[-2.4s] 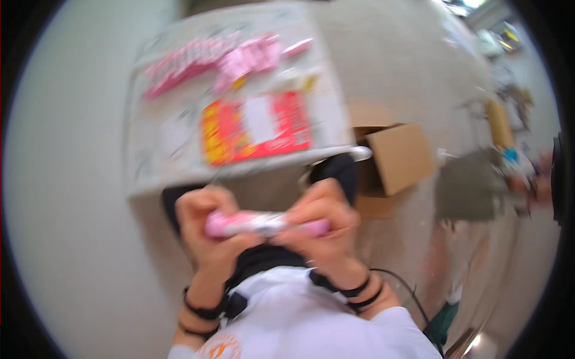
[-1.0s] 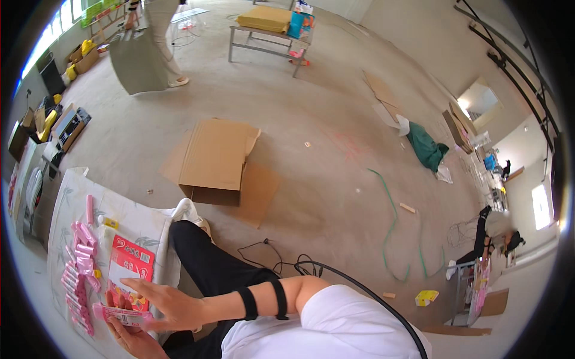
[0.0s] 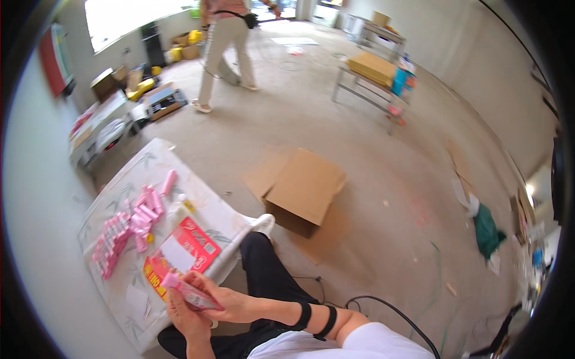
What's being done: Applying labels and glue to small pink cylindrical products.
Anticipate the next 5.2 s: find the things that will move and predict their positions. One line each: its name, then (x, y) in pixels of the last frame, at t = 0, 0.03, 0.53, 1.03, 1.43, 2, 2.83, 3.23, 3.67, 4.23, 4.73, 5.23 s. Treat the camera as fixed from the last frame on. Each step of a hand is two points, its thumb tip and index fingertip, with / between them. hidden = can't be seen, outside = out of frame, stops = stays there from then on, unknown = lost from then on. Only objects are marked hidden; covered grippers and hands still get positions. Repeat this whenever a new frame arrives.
pink bag roll with paper label: (191, 293) (193, 293) (186, 303) (183, 304) (183, 306) (187, 303) (192, 320) (192, 319) (191, 322) (197, 323) (197, 323) (185, 313)
left hand: (169, 288)/(179, 274) (168, 290)/(179, 275) (160, 301)/(177, 288) (159, 303)/(175, 291) (157, 307)/(176, 294) (174, 298)/(175, 286) (174, 319)/(162, 294) (178, 318)/(165, 294) (188, 325)/(174, 304) (192, 323)/(180, 307) (171, 308)/(180, 299) (169, 317)/(172, 309)
right hand: (204, 315)/(190, 272) (204, 315)/(189, 273) (204, 324)/(183, 288) (203, 325)/(180, 292) (202, 327)/(181, 293) (201, 320)/(185, 287) (198, 315)/(192, 310) (196, 313)/(191, 310) (195, 322)/(190, 312) (202, 323)/(193, 312) (194, 306)/(195, 318) (203, 325)/(192, 302)

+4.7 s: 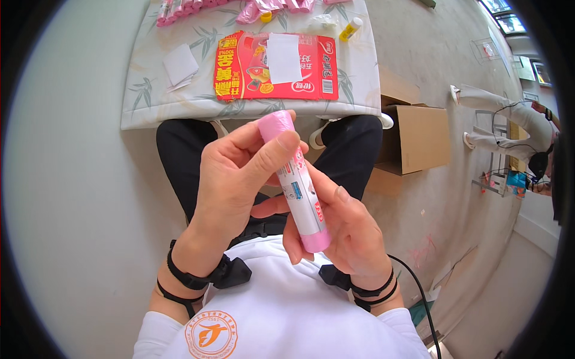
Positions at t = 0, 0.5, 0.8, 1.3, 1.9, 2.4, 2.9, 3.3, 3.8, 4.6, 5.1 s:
pink bag roll with paper label: (296, 184) (281, 148) (270, 147) (275, 138) (272, 137) (263, 141) (270, 150) (273, 152) (271, 142) (270, 152) (274, 170)
left hand: (287, 130)/(292, 119) (245, 130)/(252, 118) (234, 144)/(234, 124) (251, 148)/(240, 114) (268, 145)/(263, 119) (279, 152)/(268, 124) (283, 161)/(274, 133) (283, 162)/(275, 134) (288, 164)/(272, 127) (290, 177)/(276, 140) (285, 194)/(276, 155)
right hand: (347, 170)/(280, 162) (301, 194)/(310, 143) (295, 171)/(299, 134) (310, 147)/(305, 132) (299, 150)/(305, 140) (299, 151)/(306, 145) (307, 151)/(315, 149) (309, 148)/(311, 149) (283, 166)/(296, 144) (287, 152)/(287, 134) (290, 150)/(288, 145)

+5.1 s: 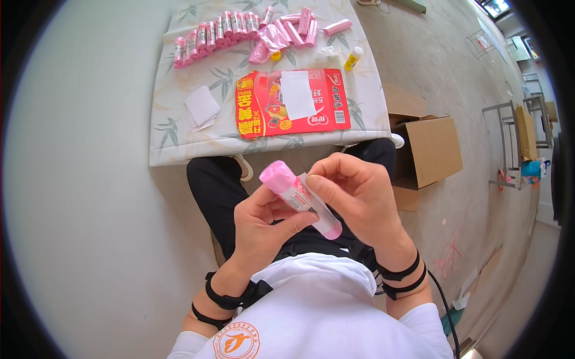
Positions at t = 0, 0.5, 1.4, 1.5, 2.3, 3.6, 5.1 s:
pink bag roll with paper label: (303, 199) (302, 207) (297, 198) (299, 199) (294, 212) (268, 130) (310, 202)
yellow glue stick: (353, 58) (353, 58) (353, 58) (353, 58) (353, 58) (368, 60) (343, 131)
left hand: (313, 218)/(303, 186) (313, 225)/(302, 188) (301, 216)/(291, 180) (301, 214)/(291, 181) (300, 227)/(297, 198) (266, 131)/(258, 122) (312, 222)/(305, 189)
right hand: (314, 182)/(312, 178) (313, 200)/(316, 187) (325, 208)/(326, 181) (328, 201)/(327, 186) (316, 226)/(327, 204) (357, 60)/(369, 61) (316, 167)/(326, 143)

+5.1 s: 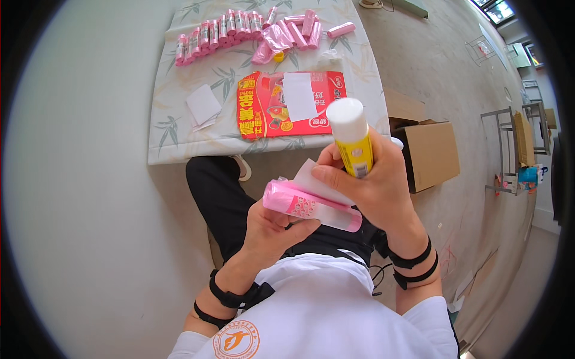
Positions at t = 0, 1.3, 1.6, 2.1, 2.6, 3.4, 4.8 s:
pink bag roll with paper label: (313, 206) (293, 193) (286, 191) (293, 196) (292, 192) (280, 140) (286, 137)
yellow glue stick: (352, 141) (361, 159) (345, 180) (320, 177) (320, 170) (340, 126) (274, 112)
left hand: (314, 225)/(308, 193) (291, 184)/(290, 179) (292, 182)/(287, 171) (305, 191)/(298, 166) (302, 189)/(294, 161) (277, 135)/(276, 133) (284, 129)/(279, 137)
right hand: (320, 172)/(331, 148) (338, 173)/(350, 166) (350, 189)/(360, 160) (325, 187)/(327, 167) (333, 187)/(331, 167) (339, 136)/(347, 118) (283, 116)/(281, 112)

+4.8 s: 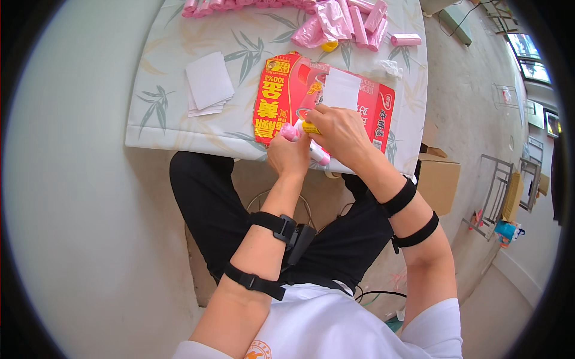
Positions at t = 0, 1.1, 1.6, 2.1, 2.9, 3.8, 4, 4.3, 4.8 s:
pink bag roll with paper label: (305, 144) (299, 144) (298, 158) (313, 156) (324, 174) (309, 167) (299, 180) (289, 187) (270, 189)
yellow glue stick: (312, 127) (342, 141) (410, 125) (372, 164) (371, 164) (402, 129) (407, 116) (401, 79) (418, 54)
left hand: (305, 135)/(296, 141) (300, 136)/(289, 138) (297, 146)/(292, 140) (313, 141)/(306, 133) (332, 165)/(326, 143) (316, 161)/(306, 137) (303, 172)/(293, 148) (294, 180)/(284, 158) (275, 182)/(266, 163)
right hand: (317, 130)/(316, 123) (346, 144)/(347, 133) (396, 142)/(400, 125) (372, 176)/(378, 161) (378, 179)/(378, 164) (403, 142)/(410, 118) (403, 128)/(400, 110) (397, 92)/(395, 78) (399, 65)/(403, 57)

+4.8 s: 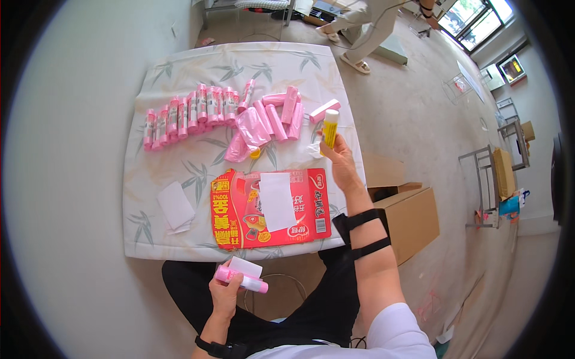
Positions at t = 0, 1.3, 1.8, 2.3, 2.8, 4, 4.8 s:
pink bag roll with paper label: (242, 279) (248, 296) (289, 356) outside outside outside outside
yellow glue stick: (330, 129) (293, 151) stops
left hand: (243, 274)/(235, 260) (242, 291)/(222, 257) (279, 358)/(274, 344) outside outside outside/(271, 354) outside
right hand: (318, 147)/(322, 136) (285, 316)/(283, 271) (305, 352)/(312, 345) outside/(311, 350) outside/(308, 358) outside/(326, 353) outside

